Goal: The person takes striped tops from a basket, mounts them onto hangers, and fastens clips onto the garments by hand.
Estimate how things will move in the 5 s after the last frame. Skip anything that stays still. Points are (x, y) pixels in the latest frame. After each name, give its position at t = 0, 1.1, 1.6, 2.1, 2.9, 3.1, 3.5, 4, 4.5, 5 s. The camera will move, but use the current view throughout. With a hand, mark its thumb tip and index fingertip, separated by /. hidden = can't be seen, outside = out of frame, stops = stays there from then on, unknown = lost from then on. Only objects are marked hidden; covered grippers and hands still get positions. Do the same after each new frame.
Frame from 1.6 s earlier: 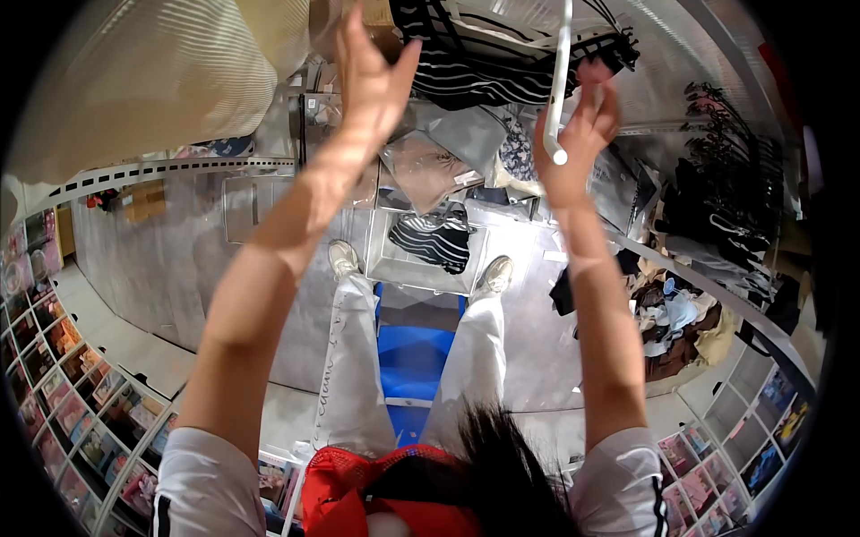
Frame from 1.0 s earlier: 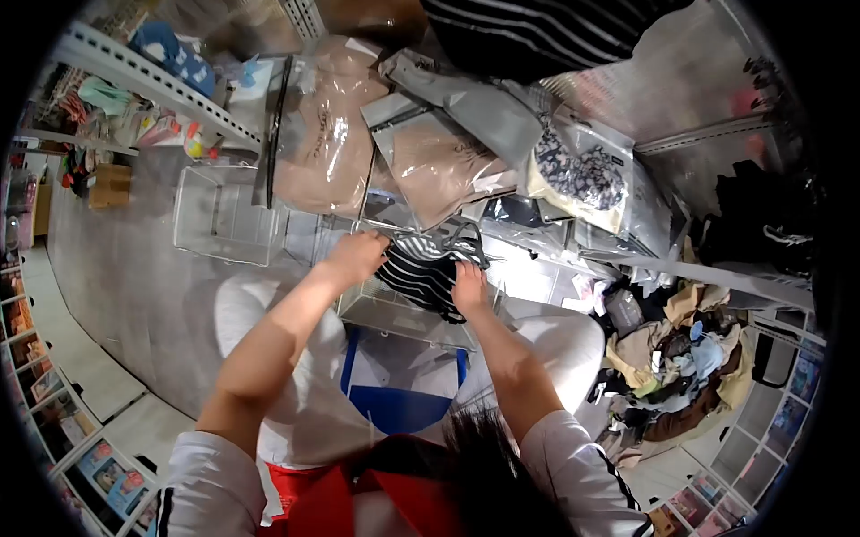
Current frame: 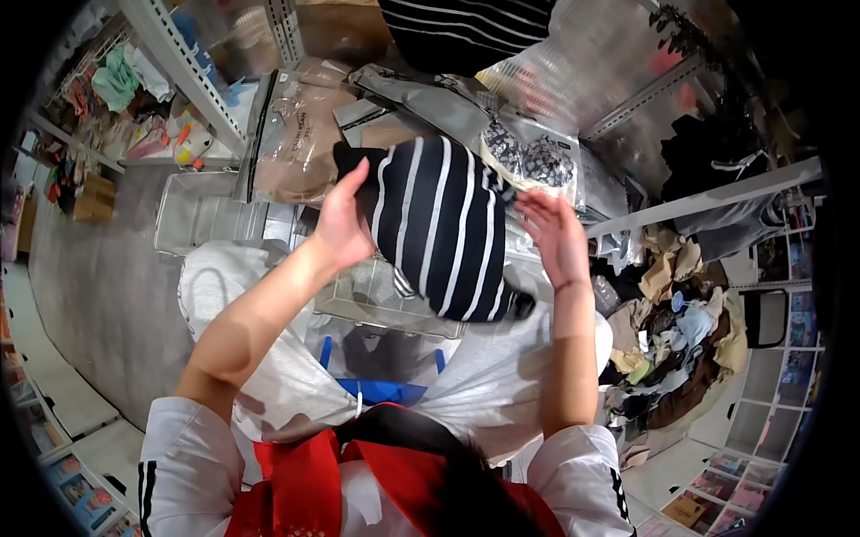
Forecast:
black top with thin white stripes: (437, 226) (417, 283) (439, 239) (399, 246) (430, 251) (423, 251) (401, 210) (394, 188) (352, 226) (383, 227)
white and black striped strappy top: (403, 283) hidden (413, 278) (431, 277) (434, 276) (432, 258) (429, 227) (416, 205) (402, 269) (420, 275)
black wire clip hanger: hidden hidden hidden hidden hidden hidden (462, 90) (473, 130) (490, 204) (482, 219)
left hand: (366, 161)/(417, 168) (389, 189)/(393, 190) (330, 141)/(344, 145) (298, 131)/(306, 134) (395, 189)/(422, 205) (426, 227)/(441, 247) (401, 260)/(392, 245) (387, 202)/(390, 202) (353, 166)/(355, 158) (366, 143)/(364, 134)
right hand: (559, 193)/(523, 194) (429, 286)/(440, 263) (480, 289)/(477, 274) (481, 260)/(474, 248) (479, 230)/(473, 189) (455, 227)/(442, 191) (483, 106)/(480, 98) (498, 99)/(498, 98) (537, 213)/(529, 205) (529, 242)/(523, 233)

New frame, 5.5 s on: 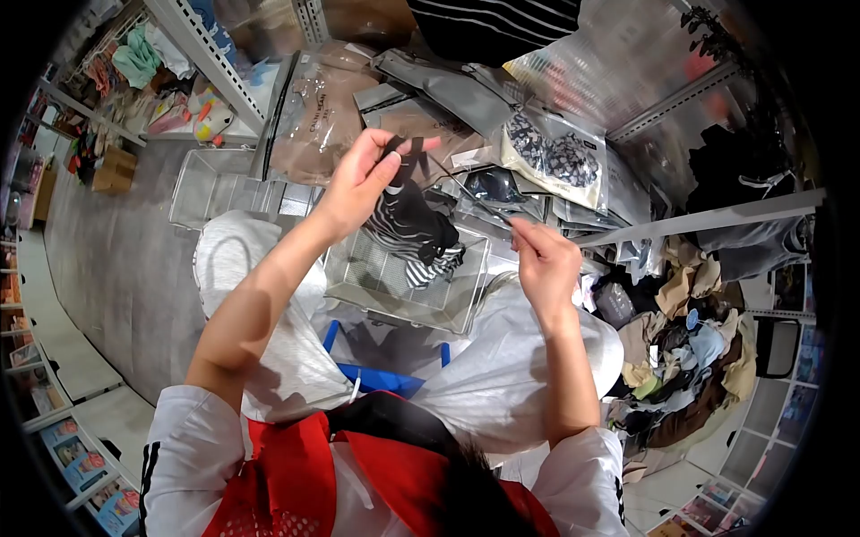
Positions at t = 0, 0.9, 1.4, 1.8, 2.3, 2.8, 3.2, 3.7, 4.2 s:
black top with thin white stripes: (407, 215) (391, 211) (399, 214) (389, 210) (386, 212) (378, 196) (380, 208) (377, 214) (391, 211)
white and black striped strappy top: (433, 266) (421, 260) (405, 265) stops
black wire clip hanger: (484, 205) (469, 222) (490, 186) (469, 184) (466, 183) (478, 177) (480, 174) (449, 113) (466, 103)
left hand: (394, 151)/(401, 148) (390, 164)/(387, 156) (370, 144)/(371, 122) (372, 139)/(365, 134) (368, 134)/(356, 134) (308, 95)/(332, 96) (379, 146)/(381, 129) (344, 118)/(350, 117) (358, 125)/(364, 124)
right hand: (525, 232)/(517, 219) (513, 239)/(507, 236) (529, 222)/(520, 217) (509, 220)/(500, 217) (499, 218)/(489, 213) (509, 212)/(497, 209) (519, 204)/(506, 201) (585, 201)/(546, 203) (615, 177)/(597, 173)

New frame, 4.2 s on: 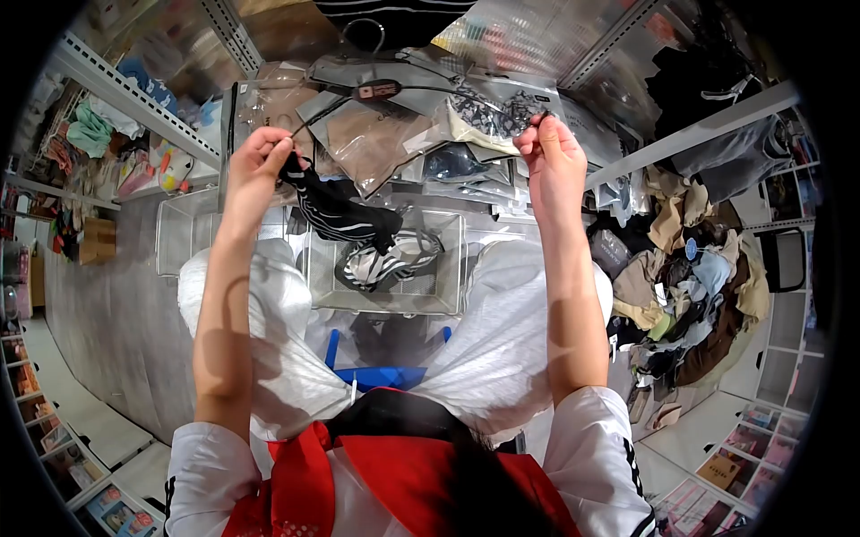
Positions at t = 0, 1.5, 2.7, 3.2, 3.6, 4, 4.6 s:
black top with thin white stripes: (339, 212) (326, 209) (388, 195) (388, 218) (390, 196) (401, 201) (387, 200)
black wire clip hanger: (378, 90) (237, 59) (371, 135) (393, 136) (366, 101) (364, 93) (386, 116)
left hand: (287, 140)/(293, 138) (188, 143)/(193, 140) (271, 152)/(270, 147) (293, 152)/(293, 148) (281, 145)/(285, 143) (282, 150)/(286, 147) (291, 153)/(294, 149)
right hand: (552, 119)/(534, 119) (466, 211)/(458, 197) (516, 170)/(508, 160) (498, 151)/(491, 133) (480, 133)/(481, 125) (507, 112)/(499, 120) (472, 127)/(473, 125)

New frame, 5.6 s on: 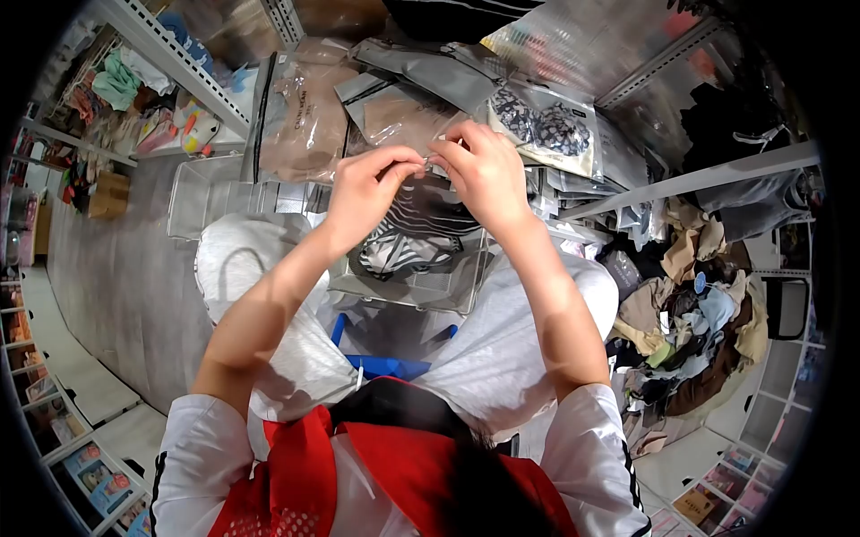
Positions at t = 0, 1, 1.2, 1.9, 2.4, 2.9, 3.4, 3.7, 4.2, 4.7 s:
black top with thin white stripes: (430, 208) (435, 212) (437, 214) (422, 205) (423, 201) (422, 198) (416, 204) (397, 182) (430, 192) (423, 187)
black wire clip hanger: hidden (490, 149) (495, 154) (489, 158) (472, 143) (453, 127) (433, 111) (412, 81) (381, 121) (340, 113)
left hand: (409, 161)/(413, 156) (435, 172)/(430, 156) (428, 175)/(425, 143) (407, 157)/(404, 140) (415, 151)/(411, 125) (412, 152)/(413, 128) (334, 112)/(347, 122) (286, 105)/(304, 111) (358, 143)/(363, 130) (330, 115)/(342, 118)
right hand: (438, 162)/(440, 148) (450, 158)/(454, 157) (453, 170)/(450, 160) (432, 177)/(435, 158) (446, 159)/(451, 152) (456, 161)/(460, 156) (573, 133)/(580, 112) (525, 126)/(514, 116) (507, 116)/(509, 115) (514, 123)/(509, 106)

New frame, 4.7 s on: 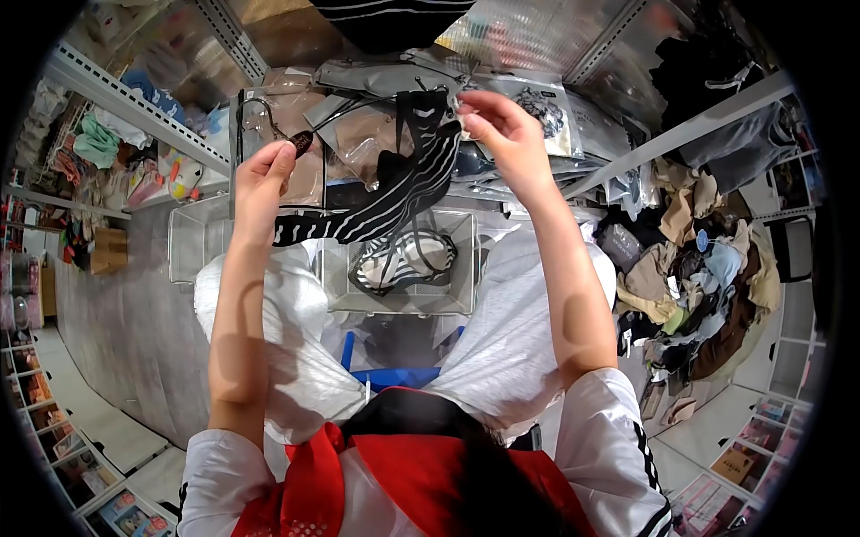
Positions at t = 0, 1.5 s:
black top with thin white stripes: (390, 199) (384, 236)
black wire clip hanger: (298, 144) (322, 194)
left hand: (291, 147)/(304, 147) (393, 169)/(395, 145)
right hand: (466, 119)/(460, 103) (407, 162)/(410, 153)

